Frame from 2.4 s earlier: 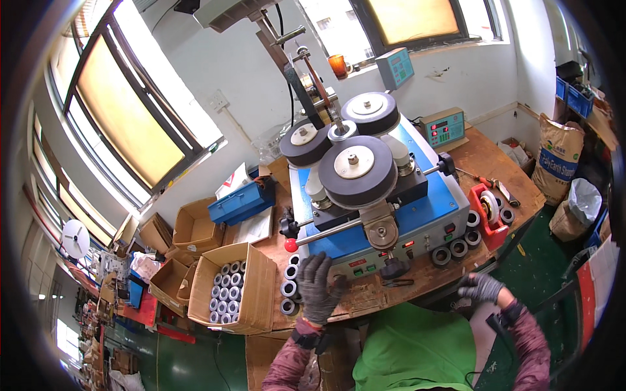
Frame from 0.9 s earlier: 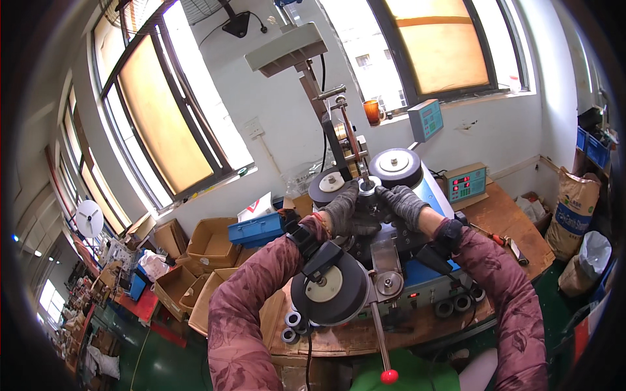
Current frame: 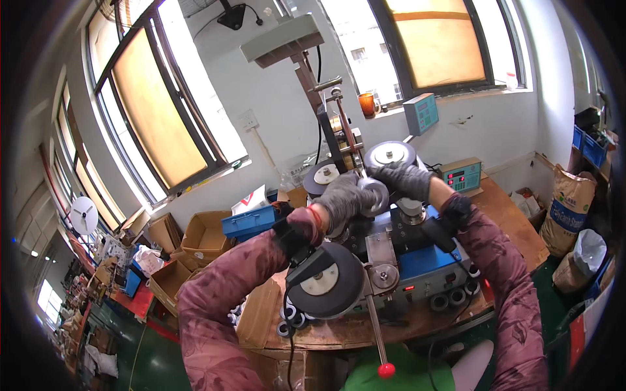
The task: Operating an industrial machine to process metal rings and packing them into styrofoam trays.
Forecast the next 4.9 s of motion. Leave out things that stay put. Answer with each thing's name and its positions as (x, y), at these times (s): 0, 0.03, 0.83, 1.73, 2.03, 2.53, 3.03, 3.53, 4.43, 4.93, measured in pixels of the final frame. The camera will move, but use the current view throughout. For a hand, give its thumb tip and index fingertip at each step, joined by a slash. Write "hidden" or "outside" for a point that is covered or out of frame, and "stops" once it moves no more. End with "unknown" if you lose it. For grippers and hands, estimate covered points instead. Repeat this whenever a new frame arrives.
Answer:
tape-wrapped metal ring: (373, 196) (373, 203) (368, 348) (357, 331) stops
dark metal ring: (510, 266) (510, 266) (510, 266) (510, 266) (503, 266) (488, 210) (373, 213) (366, 179) stops
roller arm with red-knobbed lever: (328, 281) (328, 281) (328, 281) (328, 281) (328, 281) (328, 281) (328, 281) (328, 281) (328, 281) (329, 252)
left hand: (378, 193)/(377, 193) (380, 207)/(376, 202) (368, 350)/(370, 347) (360, 319)/(361, 313) (410, 277)/(412, 270) (256, 244)/(275, 247) (317, 209)/(343, 222) (345, 195)/(372, 210) (311, 226)/(340, 230) (339, 340)/(359, 339)
right hand: (373, 165)/(368, 178) (366, 171)/(362, 183) (511, 326)/(508, 326) (510, 280)/(520, 267) (492, 279)/(502, 264) (485, 233)/(492, 201) (381, 225)/(377, 195) (362, 201)/(371, 164) (386, 188)/(376, 168) (381, 187)/(370, 167)

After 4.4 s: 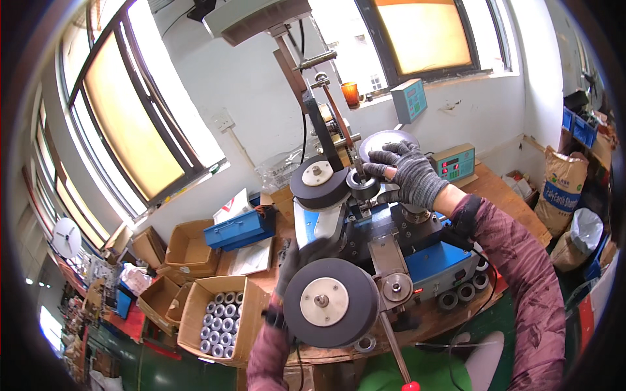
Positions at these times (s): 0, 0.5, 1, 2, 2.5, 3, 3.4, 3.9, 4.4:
roller arm with red-knobbed lever: (331, 302) (331, 275) (372, 227) (373, 224) (374, 218) (374, 223) stops
left hand: (304, 240)/(337, 240) (352, 364)/(374, 358) (311, 290)/(313, 281) (309, 278)/(308, 276) (312, 273)/(310, 269) (318, 275)/(317, 264) (362, 236)/(361, 225) (350, 188)/(348, 181) (338, 181)/(346, 169)
right hand: (385, 188)/(371, 166) (379, 187)/(365, 165) (377, 179)/(361, 172) outside (316, 13)/(322, 16) (374, 244)/(368, 238) (412, 306)/(405, 299) (429, 294)/(424, 293) (380, 162)/(377, 161)

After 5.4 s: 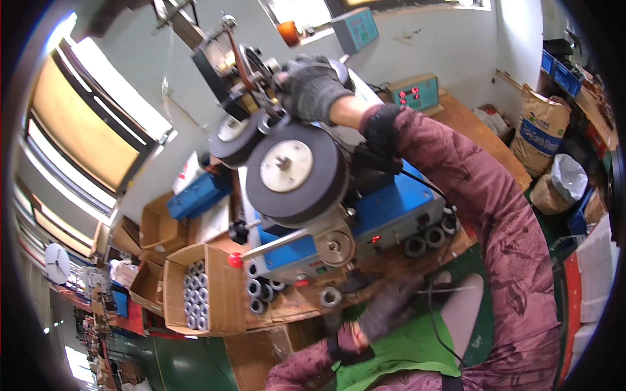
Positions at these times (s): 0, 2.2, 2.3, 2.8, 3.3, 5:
left hand: (413, 304)/(421, 281) (389, 305)/(391, 289) (389, 309)/(391, 294) (392, 317)/(394, 306) (388, 327)/(389, 315) (374, 331)/(374, 320)
right hand: (280, 91)/(285, 86) (302, 89)/(305, 88) (302, 104)/(302, 98) (295, 98)/(300, 93) (293, 99)/(296, 94) (396, 211)/(381, 205)

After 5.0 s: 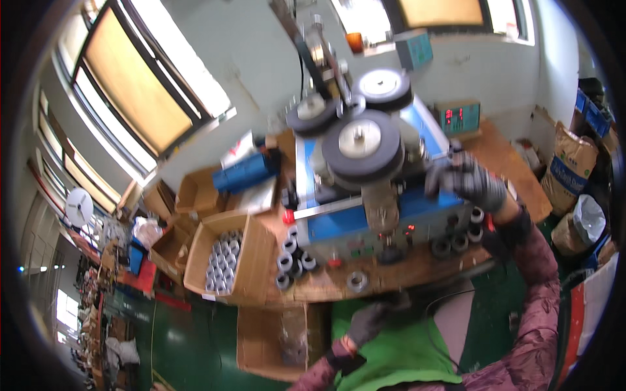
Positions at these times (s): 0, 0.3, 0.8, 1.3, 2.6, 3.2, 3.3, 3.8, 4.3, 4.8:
tape-wrapped metal ring: (358, 282) (358, 282) (359, 276) (345, 311) (316, 320) (257, 356) (270, 352) (279, 350) (281, 356) (266, 372)
small black snips: (399, 301) (423, 311) (429, 297) (393, 316) (357, 299) (305, 317) (296, 333) (302, 320) (386, 258) (386, 258)
clear plastic strip: hidden hidden (395, 287) (369, 316) (335, 307) (273, 323) (282, 335) hidden hidden hidden
left hand: (390, 316)/(392, 305) (413, 314)/(412, 304) (367, 287)/(364, 272) (346, 315)/(348, 295) (327, 326)/(325, 321) (269, 358)/(266, 361) (276, 355)/(278, 353) (279, 353)/(285, 352) (278, 360)/(282, 357) (263, 374)/(267, 369)
right hand: (438, 189)/(426, 182) (421, 325)/(418, 316) (422, 302)/(428, 301) (377, 329)/(375, 333) (346, 305)/(346, 305) (304, 318)/(311, 324) (296, 330)/(303, 338) (302, 320)/(309, 323) (327, 337)/(333, 316) (242, 328)/(246, 326)

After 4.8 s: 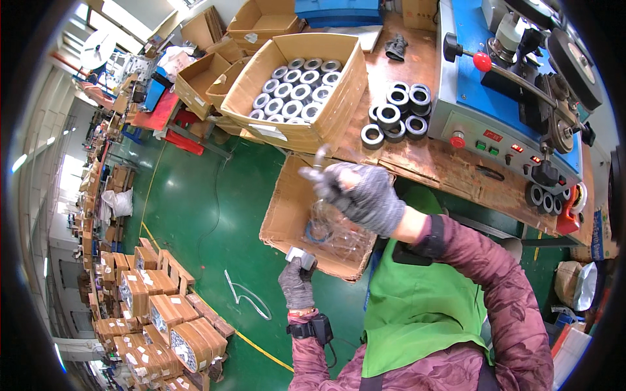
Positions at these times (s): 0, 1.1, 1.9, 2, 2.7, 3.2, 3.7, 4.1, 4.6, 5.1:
tape-wrapped metal ring: (301, 258) (506, 249) (476, 250) (474, 249) (480, 250) (496, 252) (498, 266) (516, 271) (508, 250) (500, 250)
left hand: (294, 260)/(297, 252) (508, 255)/(506, 245) (480, 255)/(475, 246) (477, 254)/(475, 245) (483, 256)/(481, 247) (497, 264)/(496, 252) (499, 274)/(493, 264) (514, 278)/(514, 262) (511, 284)/(520, 268) (502, 263)/(498, 246)
right hand: (323, 189)/(328, 187) (569, 214)/(571, 214) (566, 233)/(562, 235) (569, 227)/(563, 236) (558, 253)/(556, 255) (507, 268)/(507, 264) (507, 271)/(509, 250) (504, 265)/(508, 251) (506, 251)/(511, 245) (527, 258)/(521, 254)

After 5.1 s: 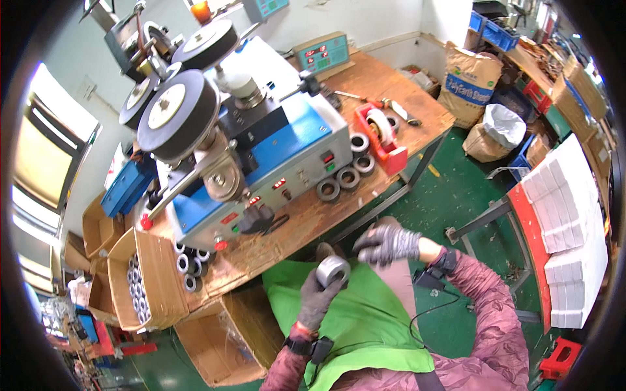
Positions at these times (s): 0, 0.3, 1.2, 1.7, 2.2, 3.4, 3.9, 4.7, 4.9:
tape-wrapped metal ring: (333, 272) (320, 290) (319, 298) (319, 286) (308, 304) (136, 257) hidden hidden hidden
left hand: (341, 281)/(332, 267) (326, 298)/(320, 287) (326, 306)/(321, 296) (324, 297)/(315, 282) (317, 312)/(306, 293) (137, 262)/(140, 259) (152, 243)/(154, 242) (208, 253)/(214, 249) (234, 255)/(238, 249)
right hand: (363, 251)/(362, 248) (404, 142)/(407, 132) (402, 152)/(410, 144) (403, 207)/(402, 187) (317, 299)/(312, 276) (450, 187)/(455, 178) (469, 233)/(477, 233) (485, 261)/(488, 265) (486, 235)/(502, 236)

